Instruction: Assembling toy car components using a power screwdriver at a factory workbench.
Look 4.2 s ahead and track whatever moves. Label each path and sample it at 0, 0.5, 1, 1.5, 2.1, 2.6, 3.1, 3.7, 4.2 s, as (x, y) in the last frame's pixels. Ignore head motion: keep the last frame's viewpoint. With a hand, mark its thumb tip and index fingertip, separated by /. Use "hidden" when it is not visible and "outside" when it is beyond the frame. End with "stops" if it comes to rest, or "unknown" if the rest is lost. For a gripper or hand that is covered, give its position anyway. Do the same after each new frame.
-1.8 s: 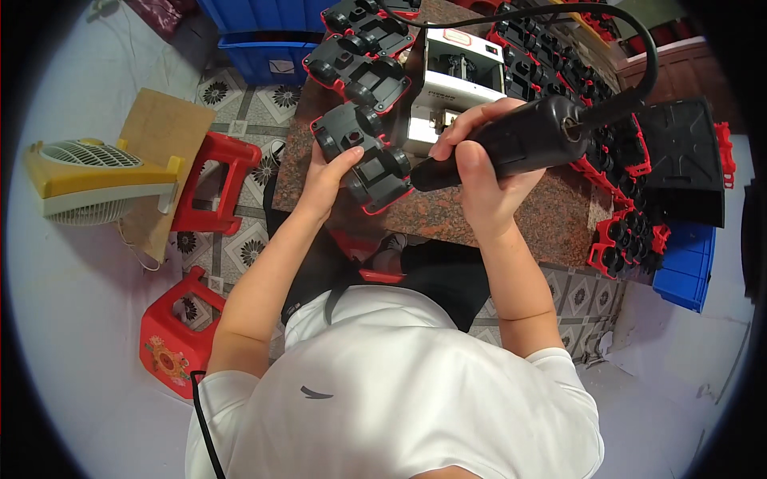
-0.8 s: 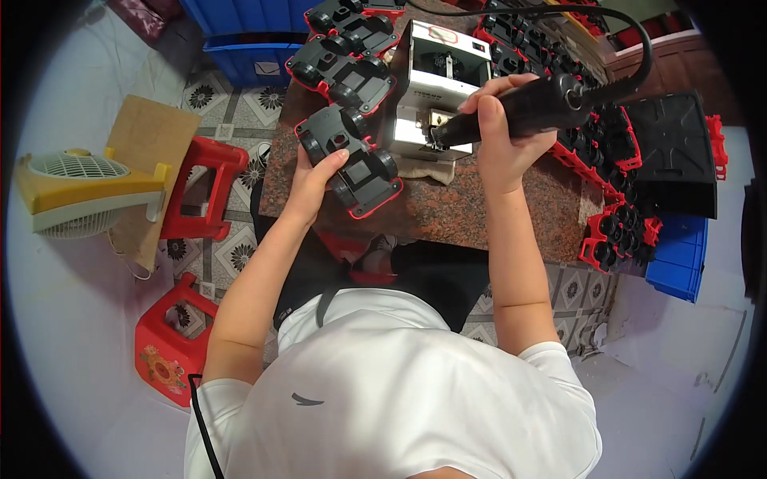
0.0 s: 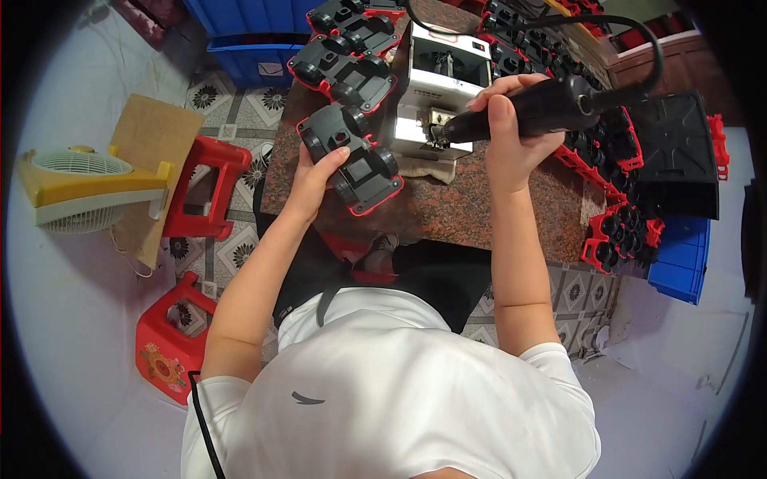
black corded power screwdriver: (527, 111) (522, 119) (515, 138) (443, 176) (384, 189) (530, 82) (528, 116) (524, 105) (522, 105)
red and black toy car: (349, 158) (349, 158) (351, 158) (346, 152) (338, 143) (346, 166) (348, 174) stops
left hand: (344, 150)/(331, 131) (344, 151)/(330, 131) (345, 150)/(332, 132) (347, 154)/(334, 131) (340, 159)/(332, 136) (339, 161)/(335, 140) (341, 169)/(337, 149) stops
right hand: (483, 95)/(519, 74) (481, 103)/(516, 85) (514, 123)/(518, 84) (362, 218)/(393, 140) (332, 207)/(346, 165) (487, 72)/(518, 61) (480, 105)/(515, 88) (479, 93)/(512, 78) (481, 91)/(512, 77)

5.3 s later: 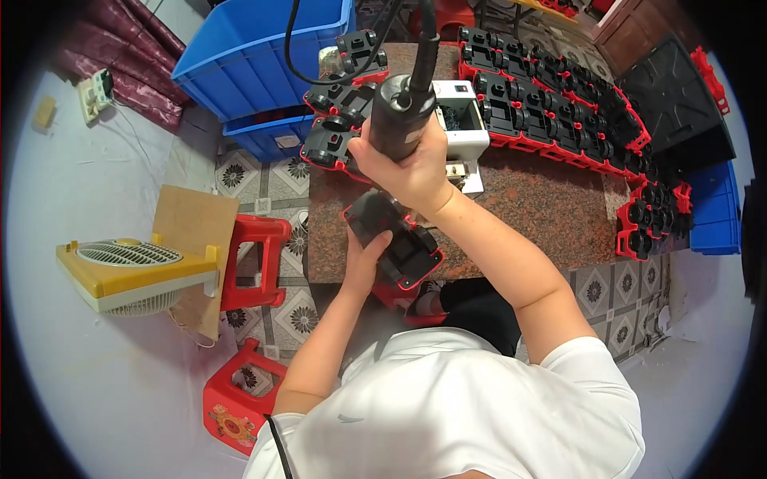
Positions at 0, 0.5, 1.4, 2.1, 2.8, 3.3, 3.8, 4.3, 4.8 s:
black corded power screwdriver: (398, 122) (428, 120) (476, 123) (367, 153) (555, 110) (525, 140) (511, 156) (491, 127) (392, 139)
right hand: (348, 150)/(366, 107) (371, 140)/(393, 106) (437, 114)/(448, 101) (320, 187)/(331, 148) (515, 88)/(548, 68) (476, 140)/(505, 115) (466, 160)/(489, 130) (465, 111)/(470, 99) (345, 156)/(357, 122)

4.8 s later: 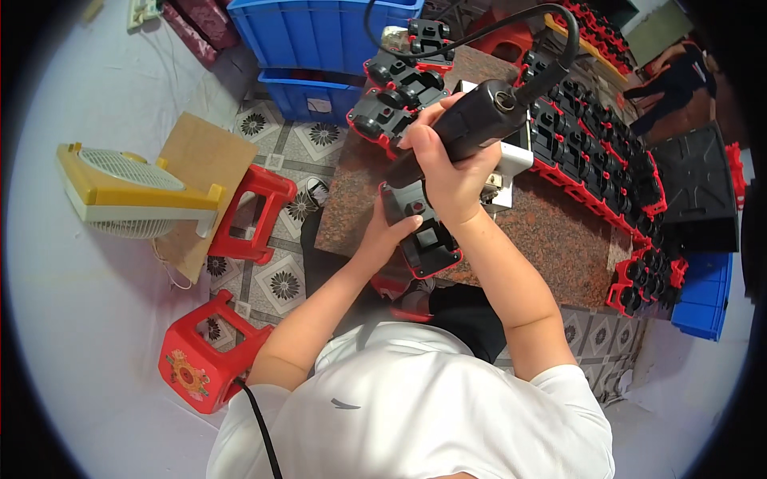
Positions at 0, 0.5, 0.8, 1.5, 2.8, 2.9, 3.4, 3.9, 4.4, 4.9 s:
black corded power screwdriver: (465, 128) (428, 122) (433, 114) (568, 256) (569, 245) (571, 247) (576, 237) (569, 211) (572, 215) (572, 238)
red and black toy car: (421, 228) (422, 237) (422, 232) (382, 195) (398, 211) (394, 212) (307, 11) outside hidden hidden
red and black toy car: (381, 120) (381, 120) (381, 120) (381, 120) (399, 141) (390, 145) outside outside hidden hidden
left hand: (417, 219)/(402, 189) (418, 220)/(400, 189) (418, 216)/(399, 184) (358, 204)/(332, 172) (377, 170)/(400, 170) (362, 174)/(386, 169) outside outside (391, 59)/(405, 50) (390, 47)/(420, 41)
right hand: (413, 128)/(437, 100) (371, 141)/(390, 113) (383, 126)/(402, 103) (536, 250)/(564, 221) (553, 236)/(569, 212) (558, 238)/(572, 215) (566, 239)/(573, 210) (554, 211)/(562, 194) (559, 221)/(564, 192) (553, 240)/(564, 212)

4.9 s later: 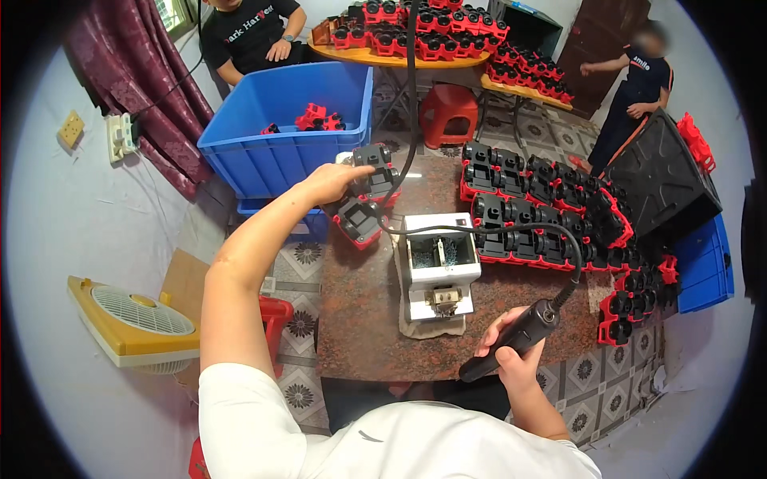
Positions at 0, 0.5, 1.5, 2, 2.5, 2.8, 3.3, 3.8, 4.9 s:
black corded power screwdriver: (515, 340) (504, 318) (482, 333) (438, 364) (558, 306) (519, 314) (471, 305) (470, 339) (330, 337)
red and black toy car: (616, 320) (616, 320) (616, 320) (616, 320) (616, 320) (616, 320) (616, 320) (617, 317) (393, 340)
left hand: (343, 185)/(367, 172) (339, 175)/(352, 159) (379, 376)/(388, 368) (475, 350)/(479, 329) (570, 342)/(564, 329) (537, 345)/(529, 335) (485, 342)/(478, 332) (495, 366)/(489, 351) (377, 357)/(364, 350)
right hand: (496, 348)/(506, 319) (490, 325)/(497, 298) (457, 344)/(476, 310) (452, 400)/(481, 365) (321, 387)/(319, 379) (326, 408)/(331, 398) (499, 399)/(497, 393) (602, 327)/(631, 321) (394, 388)/(428, 336)

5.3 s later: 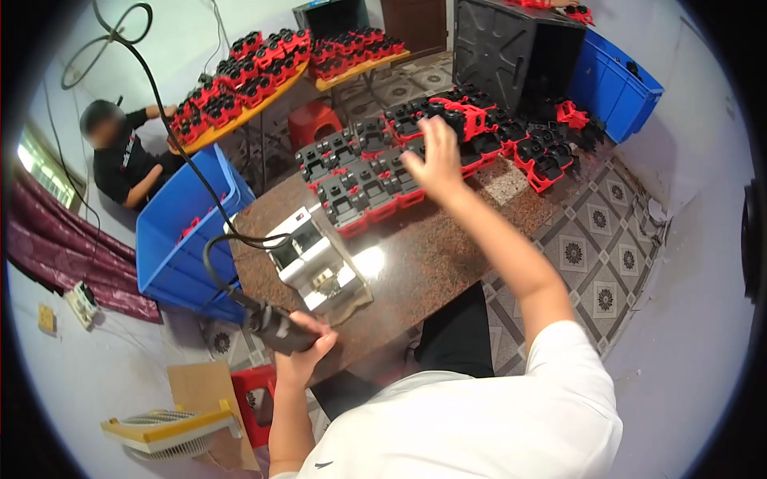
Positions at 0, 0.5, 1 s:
black corded power screwdriver: (283, 331) (236, 329) (229, 340)
red and black toy car: (459, 119) (454, 117) (441, 187)
left hand: (332, 335)/(315, 332) (280, 327)/(267, 326) (269, 333)/(259, 332)
right hand: (409, 154)/(426, 123) (472, 118)/(478, 112) (470, 177)/(474, 175)

